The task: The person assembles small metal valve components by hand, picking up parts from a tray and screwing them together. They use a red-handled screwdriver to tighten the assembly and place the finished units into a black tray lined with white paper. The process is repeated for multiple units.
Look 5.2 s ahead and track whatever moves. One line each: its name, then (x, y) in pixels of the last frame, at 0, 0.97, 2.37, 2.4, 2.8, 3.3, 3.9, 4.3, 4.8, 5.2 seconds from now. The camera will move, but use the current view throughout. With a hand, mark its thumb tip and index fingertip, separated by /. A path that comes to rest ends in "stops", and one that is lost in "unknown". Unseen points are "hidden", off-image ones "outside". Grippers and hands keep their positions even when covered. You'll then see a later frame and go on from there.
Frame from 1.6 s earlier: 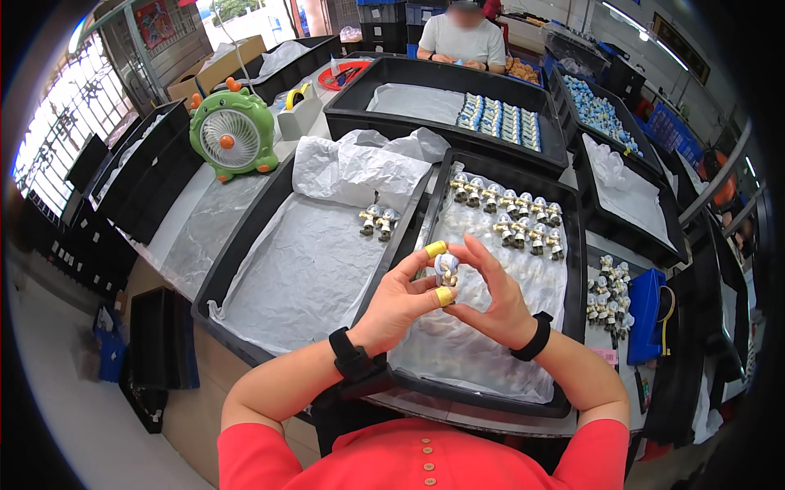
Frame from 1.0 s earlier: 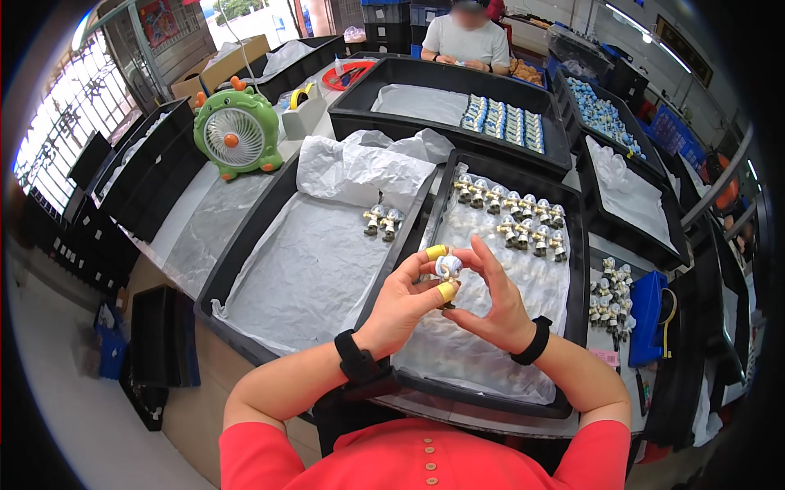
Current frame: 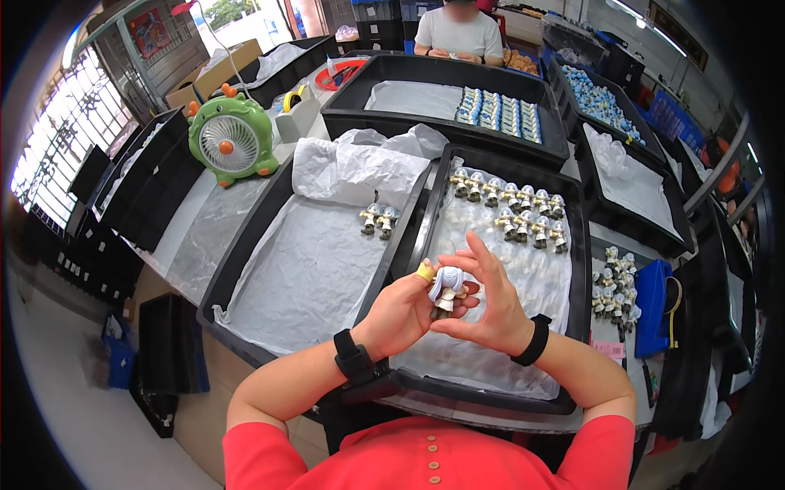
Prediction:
left hand: (431, 262)/(464, 265) (430, 266)/(463, 269) (423, 262)/(457, 264) (424, 262)/(457, 264) (423, 260)/(456, 264) (419, 261)/(446, 259) (422, 263)/(447, 269) (418, 265)/(445, 270) (417, 263)/(446, 262) (425, 271)/(452, 273)
right hand: (441, 326)/(472, 233) (443, 327)/(460, 237) (446, 325)/(460, 239) (446, 325)/(460, 239) (446, 324)/(459, 239) (454, 314)/(462, 233) (633, 346)/(633, 343) (650, 370)/(649, 368) (608, 298)/(604, 287) (636, 362)/(637, 360)

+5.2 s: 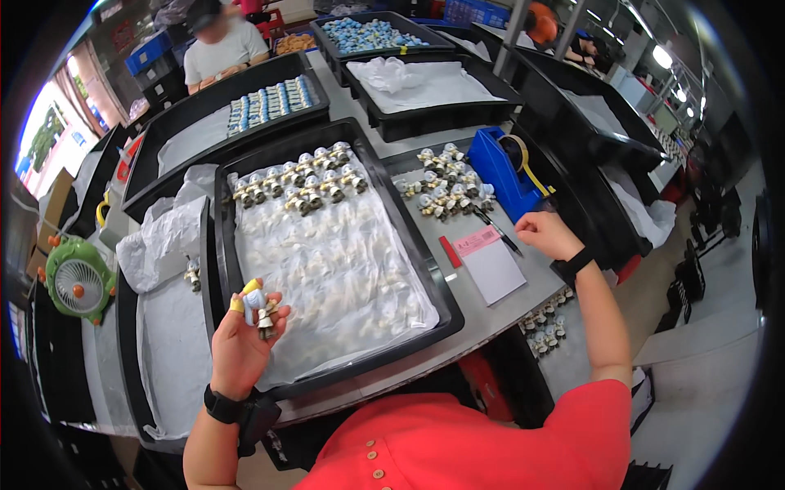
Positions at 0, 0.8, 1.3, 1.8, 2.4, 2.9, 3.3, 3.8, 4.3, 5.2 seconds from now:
small white and gold figurine: (260, 312) (246, 311) (245, 308) (244, 312) (272, 293) (275, 297) (283, 299) stops
thin red-handled brush tool: hidden hidden hidden (392, 233) (460, 146) (274, 264) (288, 256) (288, 257) (308, 233) (289, 271)
left hand: (232, 297)/(258, 282) (220, 295)/(245, 282) (219, 292)/(246, 281) (219, 295)/(247, 284) (251, 293)/(260, 261) (251, 290)/(266, 273) (257, 290)/(271, 274) (255, 289)/(271, 273) (252, 288)/(267, 271) (256, 294)/(264, 278)
right hand: (517, 232)/(517, 230) (432, 255)/(429, 242) (414, 292)/(420, 272) (412, 250)/(412, 243) (442, 170)/(444, 173) (264, 296)/(258, 283) (271, 290)/(269, 281) (274, 286)/(272, 280) (281, 262)/(283, 254) (275, 296)/(271, 289)

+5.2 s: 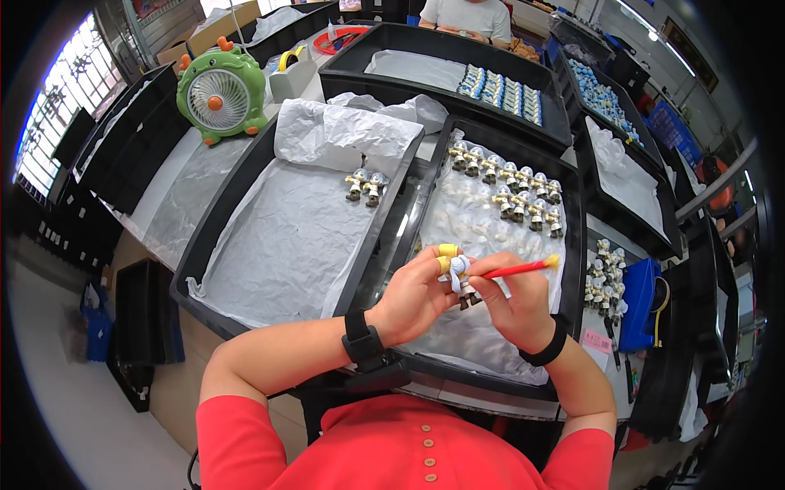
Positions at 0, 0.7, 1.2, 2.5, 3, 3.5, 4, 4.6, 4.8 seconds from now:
small white and gold figurine: (462, 281) (468, 283) (471, 285) (469, 246) (468, 244) (468, 243) (460, 258) stops
thin red-handled brush tool: (509, 271) (583, 226) (604, 304) hidden hidden hidden hidden hidden hidden
left hand: (446, 258)/(463, 251) (451, 253)/(471, 250) (452, 252)/(473, 252) (452, 248)/(458, 213) (451, 244)/(457, 213) (453, 251)/(461, 217) (451, 254)/(455, 228) (458, 253)/(451, 232) (475, 267)/(463, 226)
right hand: (476, 279)/(481, 271) (569, 235)/(559, 222) (601, 313)/(608, 283) (483, 246)/(480, 231) (467, 270)/(477, 217) (469, 268)/(466, 223) (455, 289)/(460, 221) (447, 292)/(461, 232) (450, 288)/(469, 219)

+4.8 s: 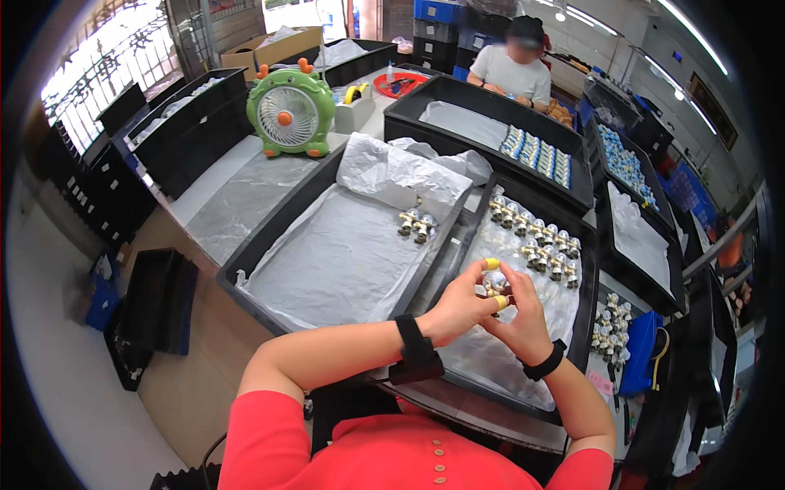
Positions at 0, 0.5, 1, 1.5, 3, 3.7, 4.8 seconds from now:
small white and gold figurine: (494, 289) (368, 204) (343, 197) (338, 203) (347, 191) (334, 192) (345, 189)
left hand: (506, 300)/(498, 268) (374, 205)/(377, 196) (342, 196)/(343, 183) (334, 200)/(346, 196) (340, 186)/(339, 188) (326, 199)/(324, 200) (497, 324)/(505, 324)
right hand: (481, 318)/(505, 261) (495, 305)/(520, 253) (501, 303)/(510, 268) (497, 302)/(496, 284) (503, 301)/(501, 288) (501, 298)/(499, 284) (530, 271)/(537, 237)

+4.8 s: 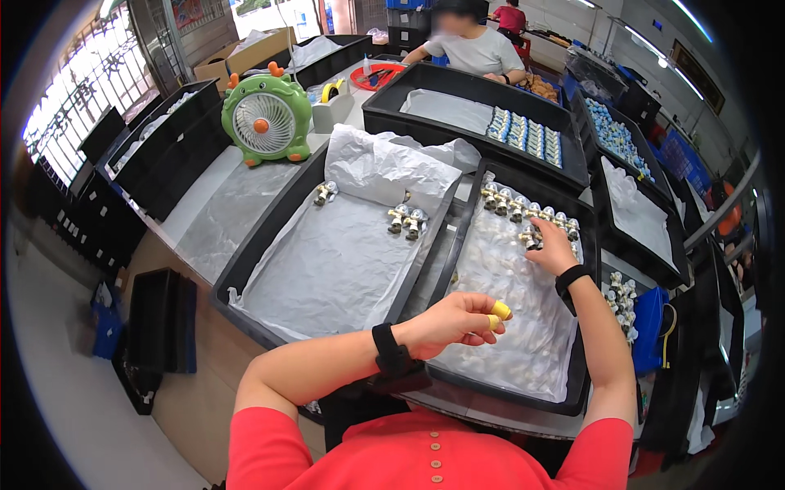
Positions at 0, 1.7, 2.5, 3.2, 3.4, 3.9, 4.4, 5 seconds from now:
small white and gold figurine: (532, 236) (486, 262) (487, 264) (483, 265) (485, 265) (485, 270) (482, 279) (481, 278)
left hand: (498, 320)/(507, 317) (475, 273)/(473, 247) (480, 278)/(474, 248) (464, 266)/(467, 247) (466, 265)/(468, 248) (464, 270)/(469, 258) (457, 252)/(491, 272) (486, 290)/(490, 266)
right hand: (528, 255)/(533, 219) (481, 291)/(491, 239) (476, 295)/(493, 240) (477, 298)/(492, 236) (477, 297)/(492, 237) (477, 302)/(497, 233) (468, 313)/(494, 234) (477, 300)/(493, 240)

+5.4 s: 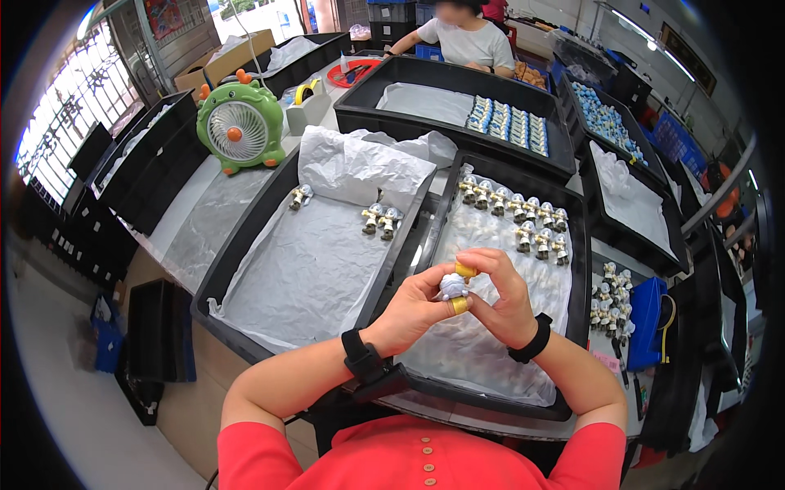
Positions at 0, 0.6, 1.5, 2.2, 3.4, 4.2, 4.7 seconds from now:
small white and gold figurine: (454, 288) (447, 283) (451, 278) (452, 277) (447, 278) (453, 269) (328, 182)
left hand: (465, 302)/(472, 270) (420, 246)/(474, 263) (423, 247)/(471, 264) (423, 249)/(469, 264) (419, 248)/(464, 262) (452, 265)/(454, 237) (331, 192)/(318, 157)
right hand: (465, 297)/(463, 259) (448, 321)/(453, 259) (450, 311)/(455, 254) (451, 309)/(458, 253) (453, 306)/(462, 251) (461, 298)/(470, 252) (475, 276)/(480, 241)

